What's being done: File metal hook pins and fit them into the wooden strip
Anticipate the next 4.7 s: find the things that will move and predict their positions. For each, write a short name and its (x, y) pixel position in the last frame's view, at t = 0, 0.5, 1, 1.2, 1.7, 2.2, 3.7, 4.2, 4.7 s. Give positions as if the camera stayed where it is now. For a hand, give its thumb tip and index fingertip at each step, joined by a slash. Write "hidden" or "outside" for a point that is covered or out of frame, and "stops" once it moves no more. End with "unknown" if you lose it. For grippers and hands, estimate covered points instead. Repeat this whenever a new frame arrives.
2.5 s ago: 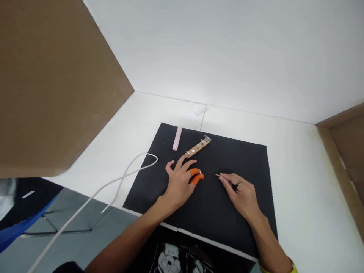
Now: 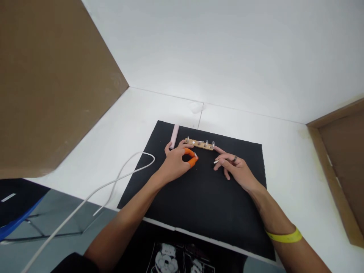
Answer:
small metal hook pin: (196, 155) (203, 181) (212, 202) (215, 207) (218, 212) (222, 212) (226, 219) stops
thin metal hand file: (221, 160) (228, 173) (231, 247) (272, 201) (245, 242) (245, 253) (247, 272) (276, 249) hidden
left hand: (195, 161)/(194, 162) (202, 179)/(203, 180) (209, 199)/(214, 204) (210, 206)/(217, 211) (213, 210)/(222, 217) (218, 212)/(226, 220) (223, 220)/(229, 223) (222, 223)/(229, 228) (221, 221)/(226, 227)
right hand: (218, 160)/(215, 158) (222, 181)/(218, 181) (230, 225)/(226, 223) (256, 211)/(257, 210) (241, 226)/(240, 225) (244, 240)/(241, 242) (247, 268)/(238, 268) (275, 252)/(266, 245) unknown

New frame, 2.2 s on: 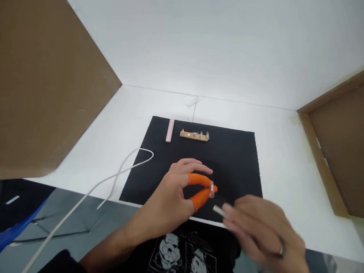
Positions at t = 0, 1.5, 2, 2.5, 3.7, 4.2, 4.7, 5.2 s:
small metal hook pin: (212, 190) (216, 195) (216, 198) (215, 197) (217, 204) (217, 205) (218, 203) (218, 200)
thin metal hand file: (230, 218) (231, 233) (257, 213) hidden (265, 199) (237, 237) (229, 238) (250, 210)
left hand: (209, 190)/(215, 196) (213, 197)/(218, 199) (213, 199)/(218, 202) (211, 198)/(215, 202) (214, 206)/(220, 209) (215, 208)/(220, 210) (216, 206)/(220, 207) (214, 202)/(219, 204)
right hand: (231, 210)/(226, 210) (231, 230)/(225, 231) (257, 216)/(248, 210) unknown

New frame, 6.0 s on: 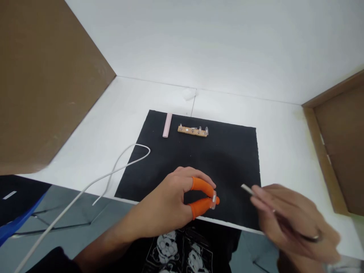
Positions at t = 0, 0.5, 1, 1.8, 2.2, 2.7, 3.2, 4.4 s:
small metal hook pin: (214, 199) (216, 201) (215, 201) (219, 203) (221, 204) (220, 201) stops
thin metal hand file: (261, 199) (265, 204) (221, 261) (232, 255) (226, 251) (249, 213) (279, 195) (269, 200)
left hand: (212, 202)/(217, 203) (212, 203)/(218, 205) (215, 204)/(218, 206) (217, 206)/(224, 210) (219, 207)/(224, 210) (216, 202)/(222, 205) stops
right hand: (251, 200)/(245, 201) (254, 201)/(250, 204) (243, 222)/(240, 240) (242, 235)/(235, 238) (238, 227)/(232, 231) (241, 210)/(236, 216) (260, 204)/(259, 201) (255, 199)/(253, 205)

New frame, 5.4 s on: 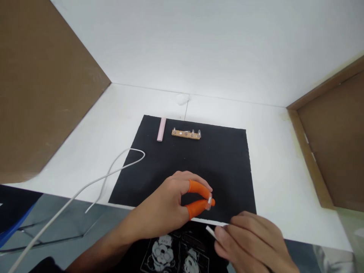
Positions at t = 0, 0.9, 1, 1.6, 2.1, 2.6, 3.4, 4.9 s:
thin metal hand file: (221, 240) (238, 210) (254, 201) (217, 239) (231, 223) (247, 202) (239, 203) (223, 229)
right hand: (233, 217)/(228, 224) (234, 203)/(229, 205) (243, 199)/(242, 203) (224, 217)/(220, 220) (235, 213)/(229, 220) (241, 199)/(236, 204) (229, 206)/(225, 210) (229, 210)/(224, 214)

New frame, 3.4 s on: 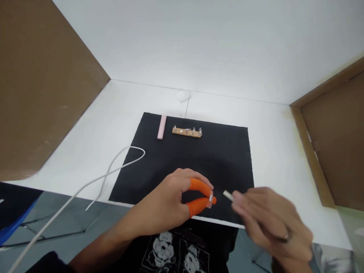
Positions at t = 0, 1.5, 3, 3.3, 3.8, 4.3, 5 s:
thin metal hand file: (241, 204) (224, 229) (273, 188) (259, 212) (264, 193) (231, 239) (251, 201)
right hand: (230, 207)/(226, 211) (231, 211)/(226, 214) (257, 197)/(260, 192) (249, 212)/(248, 207) (249, 198)/(255, 191) (231, 208)/(234, 199) (245, 200)/(242, 203)

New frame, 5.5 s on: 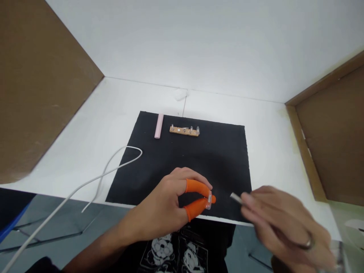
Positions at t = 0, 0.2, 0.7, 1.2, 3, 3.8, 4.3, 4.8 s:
thin metal hand file: (250, 207) (228, 228) (251, 201) (252, 206) (252, 207) (260, 204) (240, 218) (231, 195)
right hand: (238, 201)/(235, 202) (230, 218)/(227, 230) (247, 199)/(243, 201) (244, 201)/(236, 201) (249, 205)/(240, 208) (247, 204)/(241, 211) (240, 208)/(238, 208) unknown

